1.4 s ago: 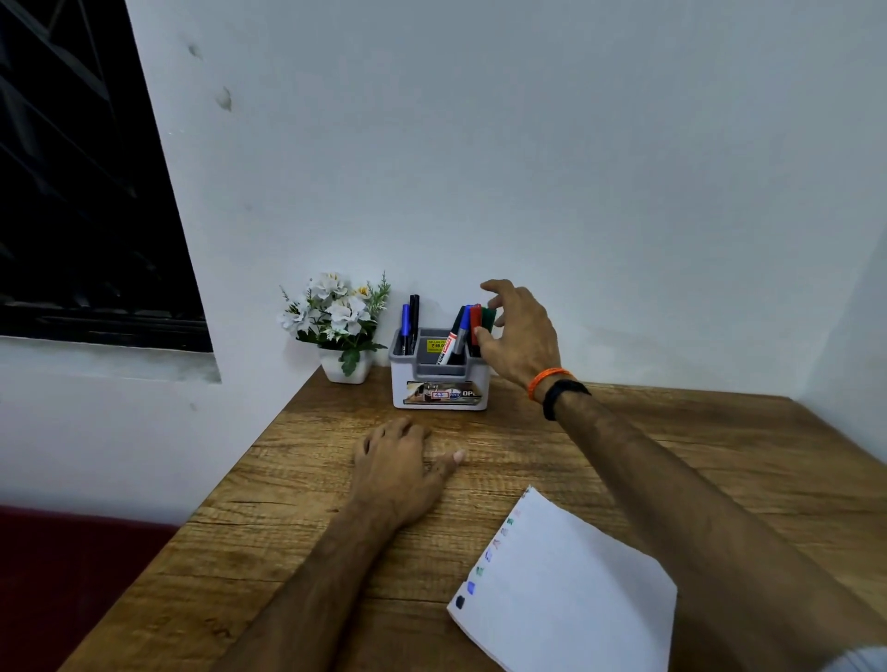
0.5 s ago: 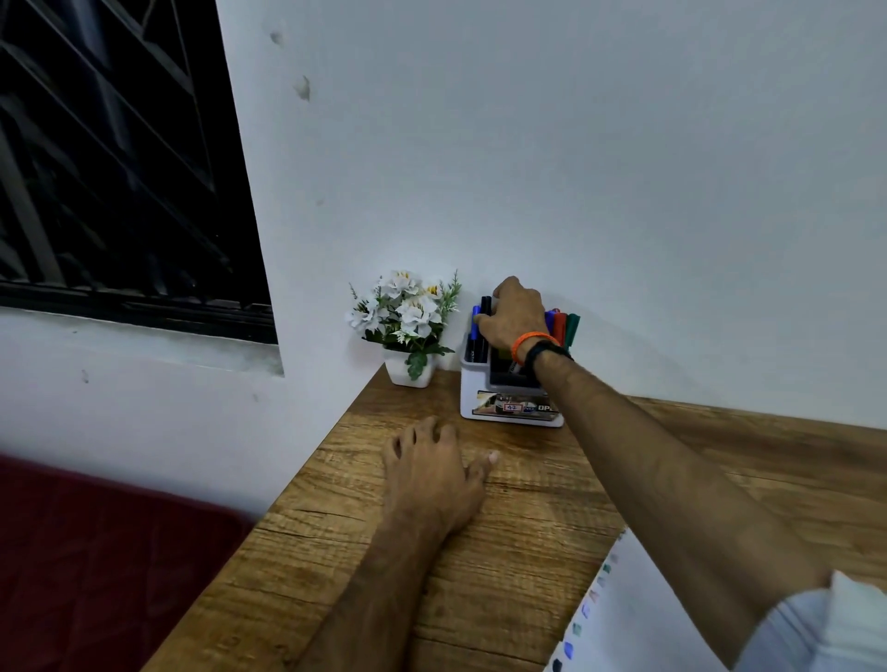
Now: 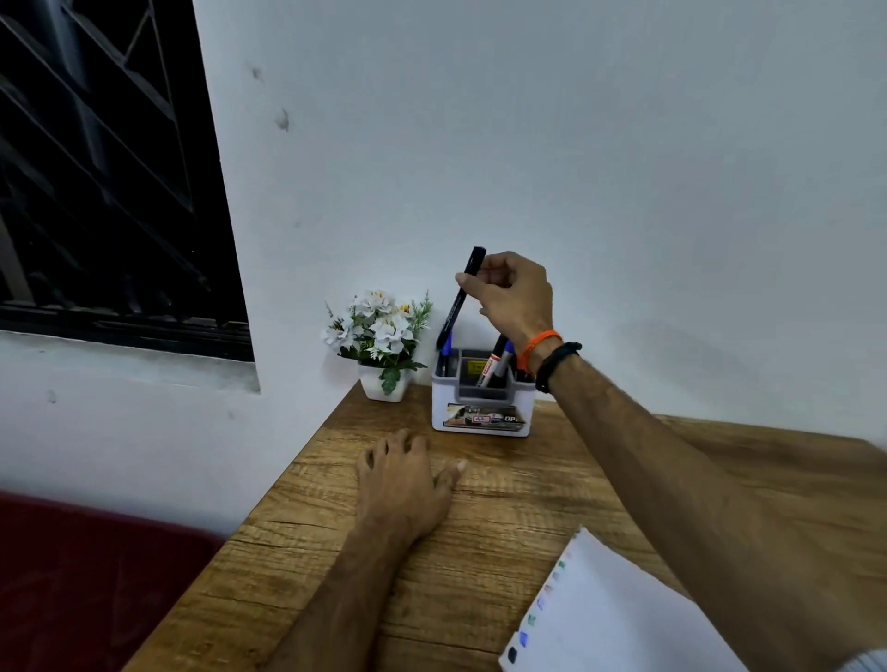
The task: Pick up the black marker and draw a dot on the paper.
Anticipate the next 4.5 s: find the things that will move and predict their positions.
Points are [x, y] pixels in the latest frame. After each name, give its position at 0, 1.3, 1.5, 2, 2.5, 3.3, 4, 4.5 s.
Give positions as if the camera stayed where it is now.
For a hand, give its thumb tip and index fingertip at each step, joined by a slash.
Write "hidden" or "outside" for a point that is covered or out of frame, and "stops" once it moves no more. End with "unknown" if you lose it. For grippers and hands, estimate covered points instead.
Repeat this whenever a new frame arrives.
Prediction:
black marker: [460, 298] [619, 508] [617, 517] [632, 523] [647, 521] stops
left hand: [463, 457]/[425, 436] [588, 531]/[590, 530] [600, 530]/[586, 548] [610, 531]/[615, 550] [639, 568]/[613, 515] [585, 593]/[571, 527] [587, 591]/[571, 517] [587, 591]/[571, 518]
right hand: [459, 273]/[475, 270] [614, 521]/[602, 512] [605, 515]/[595, 521] [598, 515]/[630, 541] [637, 506]/[627, 511] [595, 537]/[586, 539] stops

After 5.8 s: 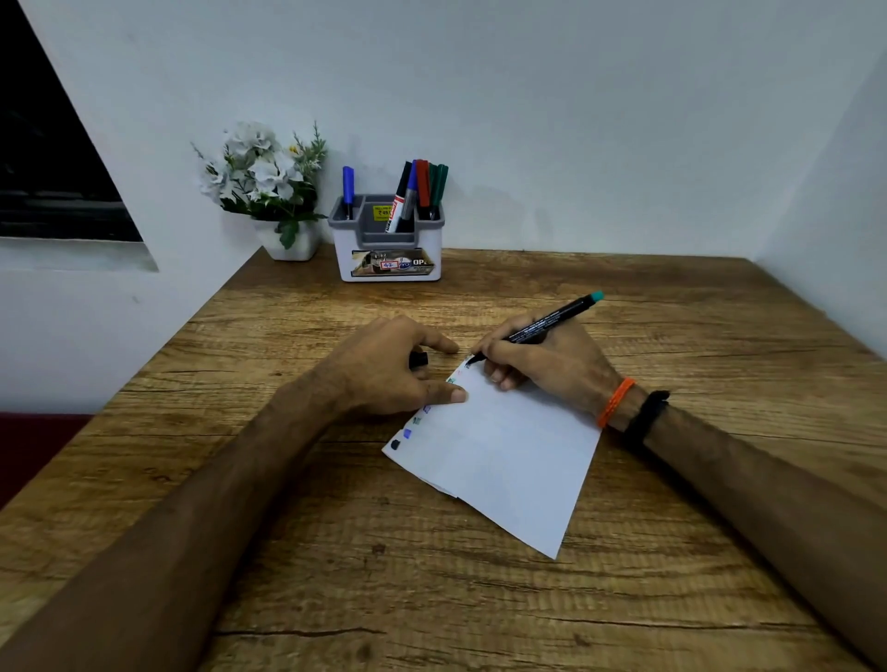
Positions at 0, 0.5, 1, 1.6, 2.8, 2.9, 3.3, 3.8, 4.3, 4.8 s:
black marker: [536, 328] [553, 309] [514, 315] [481, 321] [464, 312] [462, 312] [468, 287] [446, 175] [435, 162] [433, 188]
left hand: [471, 392]/[466, 341] [426, 326]/[431, 315] [446, 334]/[447, 316] [447, 320]/[446, 315] [454, 284]/[411, 237] [467, 279]/[419, 232] [452, 277]/[418, 257] [421, 318]/[388, 300] stops
right hand: [487, 345]/[480, 352] [494, 314]/[500, 318] [521, 303]/[480, 308] [491, 313]/[481, 317] [464, 329]/[462, 223] [457, 332]/[446, 207] [458, 307]/[464, 180] [432, 192]/[454, 80] [424, 187]/[435, 95] [428, 191]/[429, 139]

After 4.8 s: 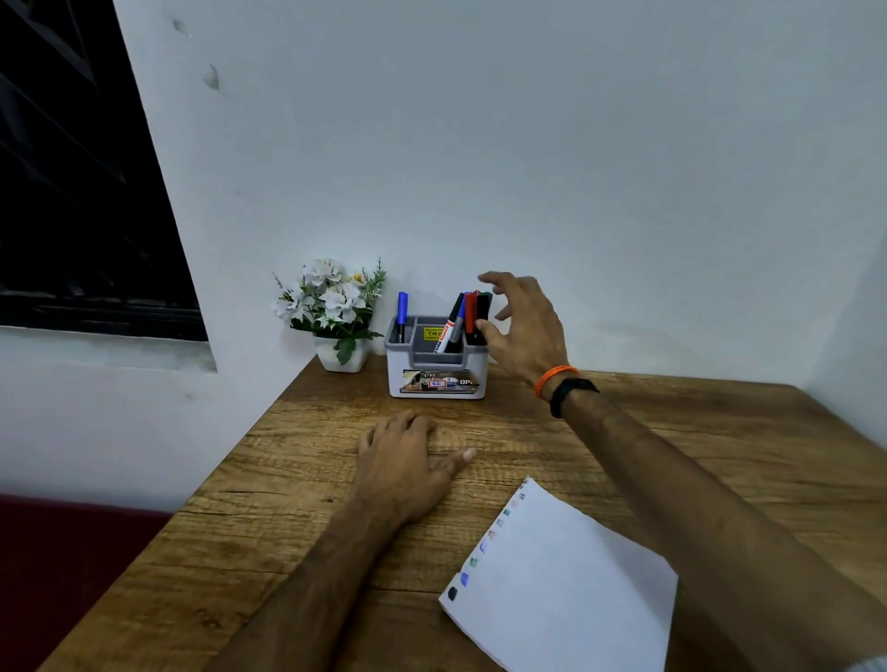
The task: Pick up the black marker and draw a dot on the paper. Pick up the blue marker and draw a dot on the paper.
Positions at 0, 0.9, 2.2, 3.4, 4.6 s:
blue marker with black barrel: [402, 317] [400, 317] [567, 506] [566, 470] [596, 460]
left hand: [472, 448]/[436, 422] [425, 424]/[385, 406] [515, 451]/[512, 447] [549, 472]/[564, 496] [539, 520]/[519, 487]
right hand: [480, 322]/[482, 279] [385, 313]/[411, 295] [511, 482]/[525, 453] [534, 445]/[560, 482] [549, 473]/[543, 481]

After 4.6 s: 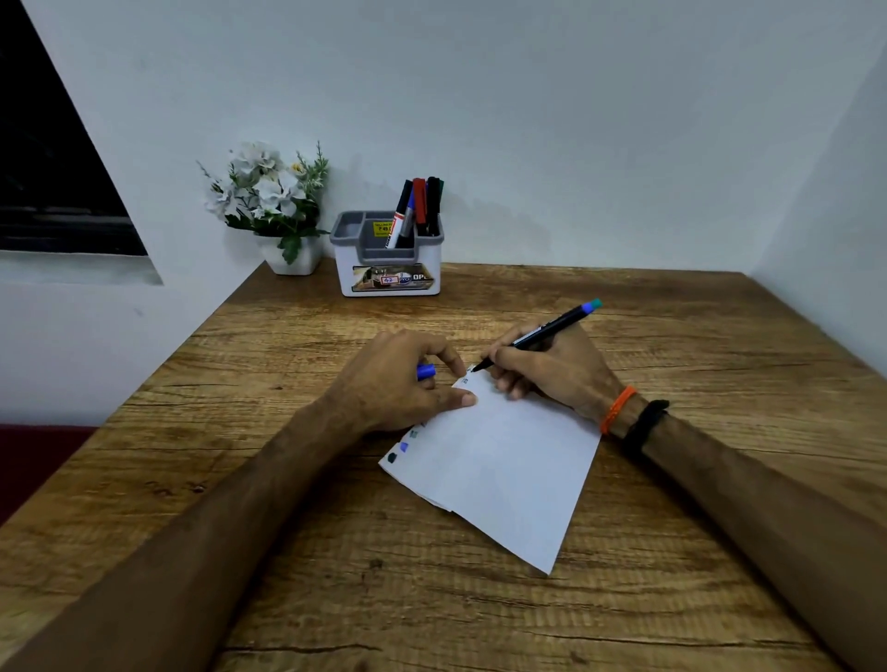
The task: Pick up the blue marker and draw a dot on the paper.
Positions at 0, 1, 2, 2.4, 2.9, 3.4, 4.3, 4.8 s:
blue marker with black barrel: [538, 335] [537, 337] [553, 325] [555, 318] [502, 328] [478, 328] [454, 320] [447, 322]
left hand: [480, 392]/[464, 366] [481, 393]/[467, 367] [477, 392]/[464, 371] [436, 333]/[438, 327] [451, 344]/[452, 329] [444, 318]/[443, 321] [435, 289]/[412, 267] [456, 279]/[407, 240]
right hand: [494, 352]/[488, 359] [498, 353]/[490, 360] [507, 334]/[499, 343] [504, 318]/[508, 323] [515, 313]/[480, 320] [496, 319]/[486, 327] [466, 330]/[463, 305] [447, 331]/[431, 217]

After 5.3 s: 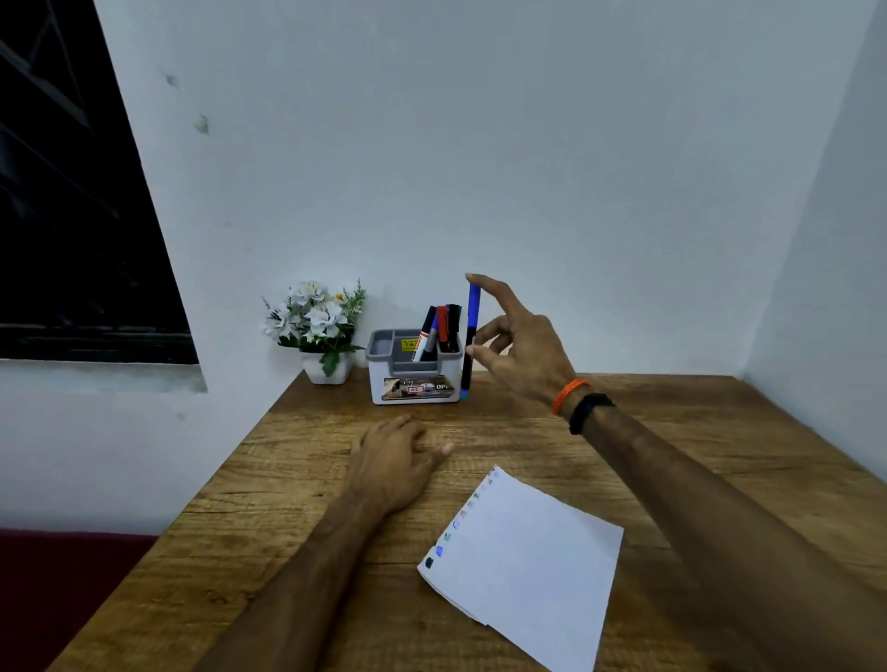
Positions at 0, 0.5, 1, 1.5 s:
blue marker with black barrel: [470, 339] [455, 301] [450, 331] [452, 331]
right hand: [468, 346]/[471, 271] [455, 312]/[461, 248] [453, 343]/[446, 308] [469, 395]/[459, 368]

